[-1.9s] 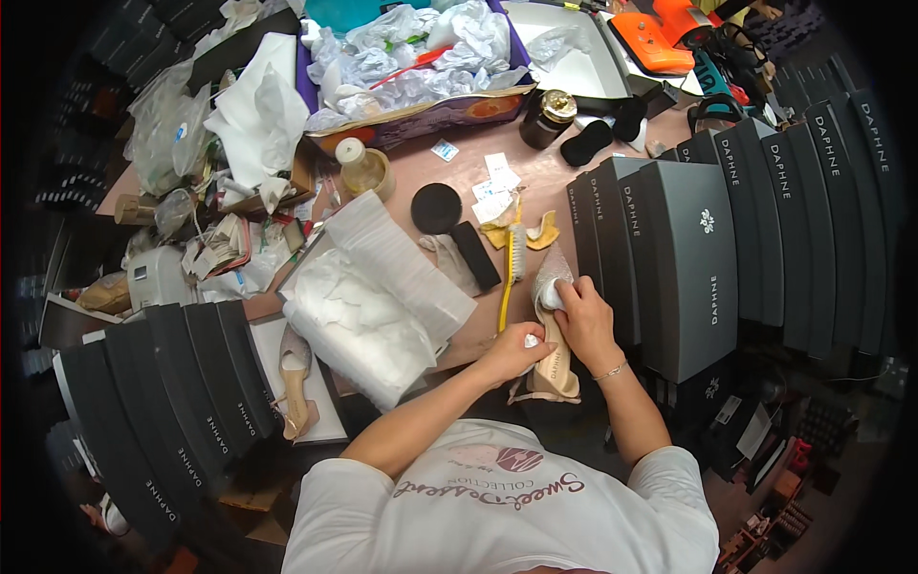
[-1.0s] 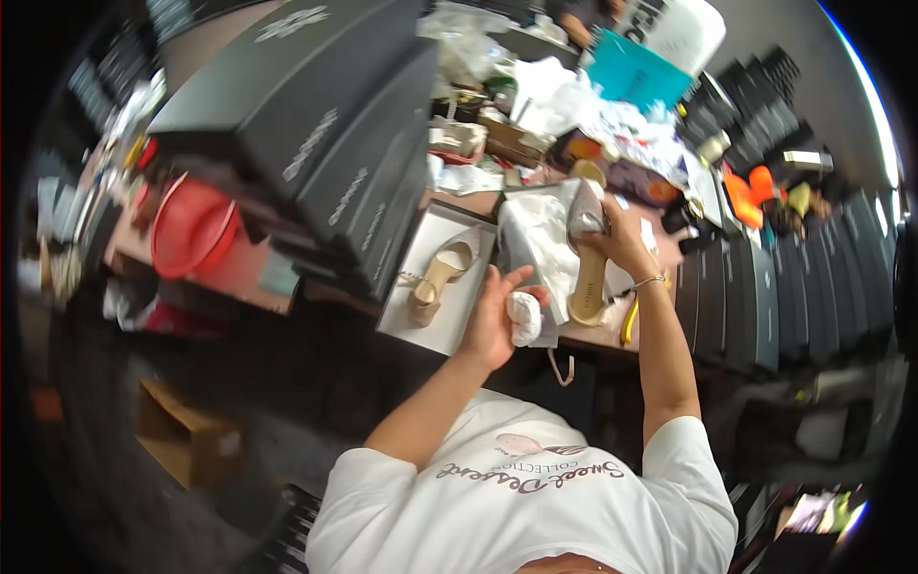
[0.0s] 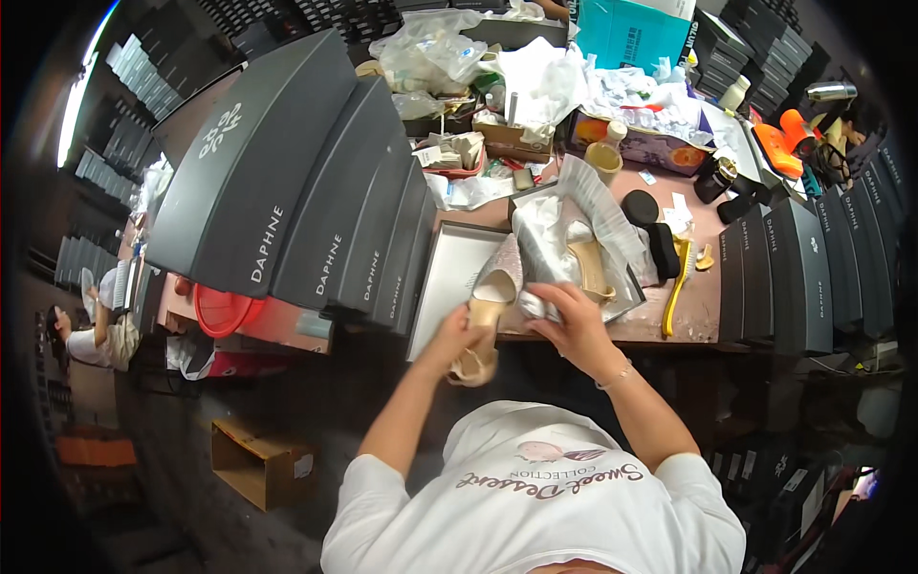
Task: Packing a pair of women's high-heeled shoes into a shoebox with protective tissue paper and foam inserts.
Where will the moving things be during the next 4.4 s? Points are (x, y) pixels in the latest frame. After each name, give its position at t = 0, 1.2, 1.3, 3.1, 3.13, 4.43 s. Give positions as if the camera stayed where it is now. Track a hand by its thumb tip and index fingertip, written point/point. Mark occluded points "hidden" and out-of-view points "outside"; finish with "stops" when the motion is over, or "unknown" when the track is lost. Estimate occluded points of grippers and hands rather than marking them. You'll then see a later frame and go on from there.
beige glitter high-heeled shoe: (488, 309) (489, 350) (499, 355) (544, 350) (541, 356) (529, 360)
small yellowish cleaning rag: (704, 258) (704, 258) (704, 258) (634, 288) (618, 301) (561, 330)
left hand: (488, 329)/(487, 306) (471, 299)/(507, 298) (481, 296)/(528, 308) (524, 298)/(570, 303) (525, 300)/(571, 306) (504, 308)/(535, 309)
right hand: (534, 325)/(534, 298) (542, 355)/(541, 310) (583, 348)/(578, 328) (629, 291)/(636, 276) (612, 308)/(619, 291) (556, 355)/(566, 335)

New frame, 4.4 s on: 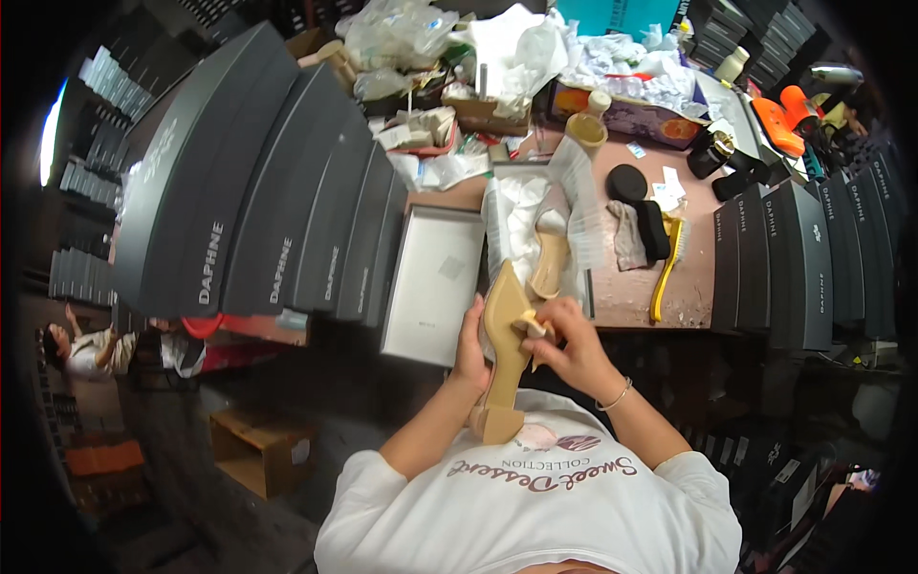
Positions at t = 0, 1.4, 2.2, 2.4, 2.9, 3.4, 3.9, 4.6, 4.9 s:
beige glitter high-heeled shoe: (505, 349) (504, 343) (495, 313) (481, 301) (473, 343) (517, 405) (512, 405) (528, 404) (525, 411)
small yellowish cleaning rag: (532, 324) (671, 218) (679, 177) (633, 96) (505, 304) hidden hidden hidden hidden
clear plastic bottle with white cap: (597, 109) (663, 160) (648, 140) (600, 117) (594, 108) stops
left hand: (474, 298)/(509, 296) (458, 305)/(504, 305) (450, 299)/(493, 292) (453, 292)/(492, 284) (451, 311)/(495, 308) (458, 344)/(493, 336) (451, 344)/(487, 340) (455, 345)/(495, 340) (453, 347)/(494, 346)
right hand: (529, 348)/(539, 327) (691, 205)/(681, 199) (690, 162)/(693, 154) (616, 111)/(624, 90) (533, 315)/(530, 302) (496, 357)/(500, 350) (474, 352)/(477, 345) (494, 352)/(495, 344) (481, 354)/(485, 345)

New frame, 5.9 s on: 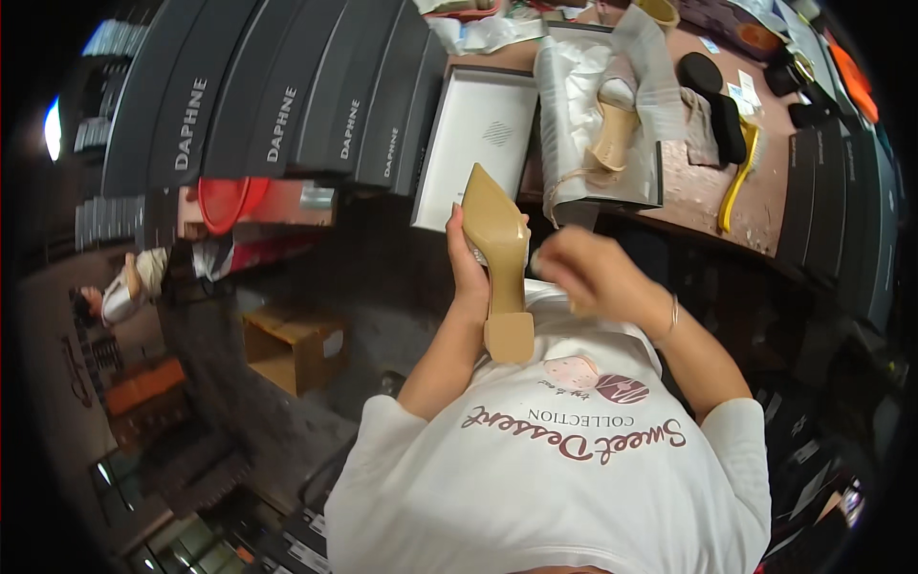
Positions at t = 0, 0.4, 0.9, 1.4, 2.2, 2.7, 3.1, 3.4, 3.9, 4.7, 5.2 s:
beige glitter high-heeled shoe: (614, 122) (614, 122) (614, 122) (584, 105) (560, 253) (557, 273) (547, 265) (554, 269) (554, 271) (501, 268) (506, 243)
beige glitter high-heeled shoe: (499, 258) (505, 257) (472, 129) stops
small yellowish cleaning rag: hidden hidden (617, 254) (664, 279) hidden hidden hidden hidden hidden hidden hidden
left hand: (453, 204)/(504, 201) (459, 212)/(507, 209) (575, 138)/(565, 94) (597, 120)/(586, 100) (561, 192)/(594, 188) (531, 210)/(566, 194) (517, 208)/(561, 205) (524, 205)/(577, 209) (513, 204)/(574, 212) (455, 217)/(490, 206) (459, 198)/(496, 176)
right hand: (541, 283)/(545, 272) (524, 350)/(527, 341) (608, 259)/(616, 257) (657, 255)/(657, 256) (606, 212)/(613, 206) (566, 233)/(574, 229) (556, 271)/(561, 263) (574, 244)/(583, 239) (559, 213)/(570, 208) (555, 343)/(560, 332) (574, 279)/(580, 272)

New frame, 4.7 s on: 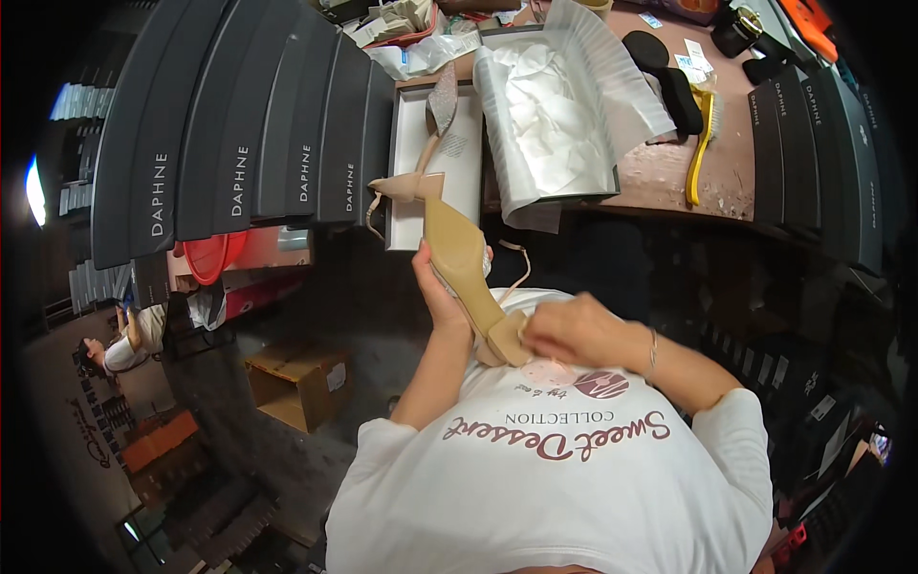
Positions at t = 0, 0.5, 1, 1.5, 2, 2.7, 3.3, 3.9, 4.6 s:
beige glitter high-heeled shoe: (468, 280) (468, 255) (496, 149) (484, 158) (541, 202) (581, 202) (557, 220) (553, 236) (438, 160)
small yellowish cleaning rag: hidden hidden (715, 96) (715, 96) (715, 96) (724, 107) (617, 180) (606, 174) hidden
left hand: (417, 238)/(450, 222) (417, 220)/(450, 192) (426, 116)/(482, 75) (507, 175)/(471, 132) (548, 226)/(530, 182) (580, 235)/(589, 239) (581, 263)/(580, 263) (577, 272)/(577, 272) (402, 145)/(459, 156)
right hand: (529, 345)/(531, 333) (538, 280)/(544, 273) (622, 225)/(610, 161) (555, 273)/(559, 220) (549, 324)/(536, 287) (722, 130)/(730, 115) (585, 235)/(591, 223) (576, 200)/(590, 195) (574, 249)/(535, 273)

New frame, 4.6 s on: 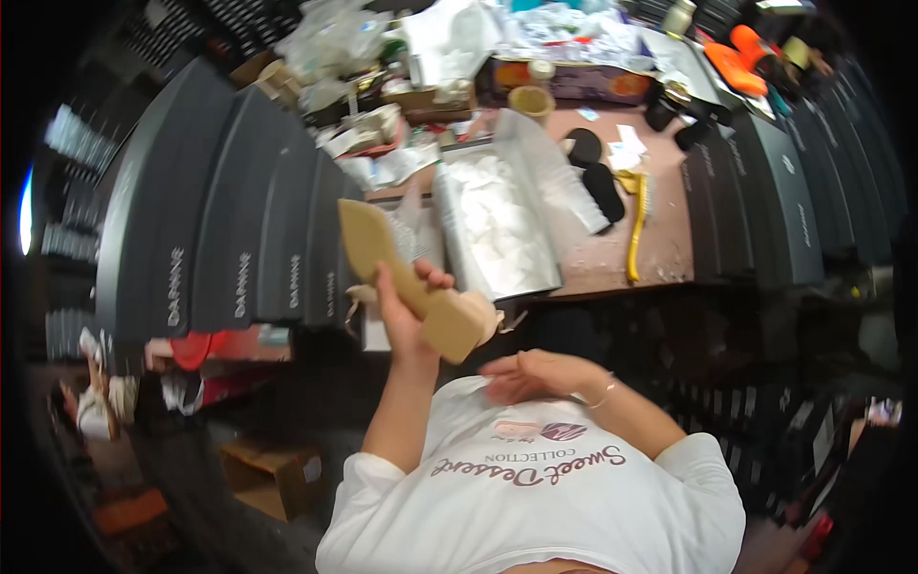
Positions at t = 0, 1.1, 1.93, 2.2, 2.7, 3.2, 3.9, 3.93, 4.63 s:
beige glitter high-heeled shoe: (406, 280) (461, 313) (459, 342) (469, 346) (468, 326) (510, 306) (486, 310) (486, 309) (540, 274)
white tissue wad: hidden (449, 296) (418, 324) (434, 321) (447, 296) (489, 275) (462, 281) (464, 281) (533, 243)
left hand: (375, 265)/(422, 273) (449, 306)/(479, 299) (450, 322)/(467, 310) (467, 320)/(484, 313) (464, 327)/(485, 320) (452, 340)/(470, 334) (472, 293)/(435, 253) (469, 298)/(415, 258) (465, 216)/(457, 186)
right hand: (524, 342)/(493, 365) (509, 390)/(523, 358) (529, 379)/(533, 369) (554, 350)/(550, 336) (520, 374)/(506, 328) (551, 352)/(542, 303) (515, 391)/(507, 345) (513, 393)/(504, 349) (564, 367)/(560, 309)

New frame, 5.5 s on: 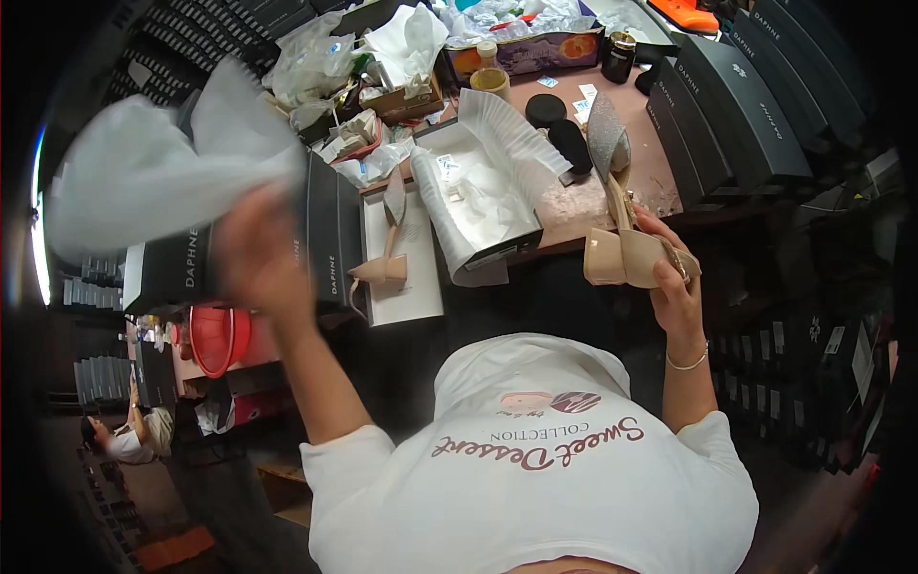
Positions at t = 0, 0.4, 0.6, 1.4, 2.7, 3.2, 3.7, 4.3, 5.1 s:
beige glitter high-heeled shoe: (620, 208) (629, 218) (617, 221) (601, 197) (488, 268) (510, 223) (518, 205) hidden hidden
white tissue shoe bag: (172, 165) (403, 201) (444, 189) (447, 172) (424, 183) (445, 209) (489, 181) (527, 207) (577, 179)
left hand: (308, 208)/(313, 193) (284, 144)/(289, 124) (344, 134)/(342, 117) (485, 213)/(481, 203) (459, 214)/(456, 203) (419, 189)/(418, 187) (529, 242)/(525, 227) (427, 217)/(415, 204) (546, 284)/(555, 251)
right hand: (659, 265)/(631, 218) (664, 276)/(641, 228) (650, 279)/(631, 235) (680, 226)/(647, 207) (520, 315)/(505, 284) (579, 202)/(541, 203) (567, 219)/(537, 212) (568, 248)/(552, 238) (541, 251)/(547, 222)

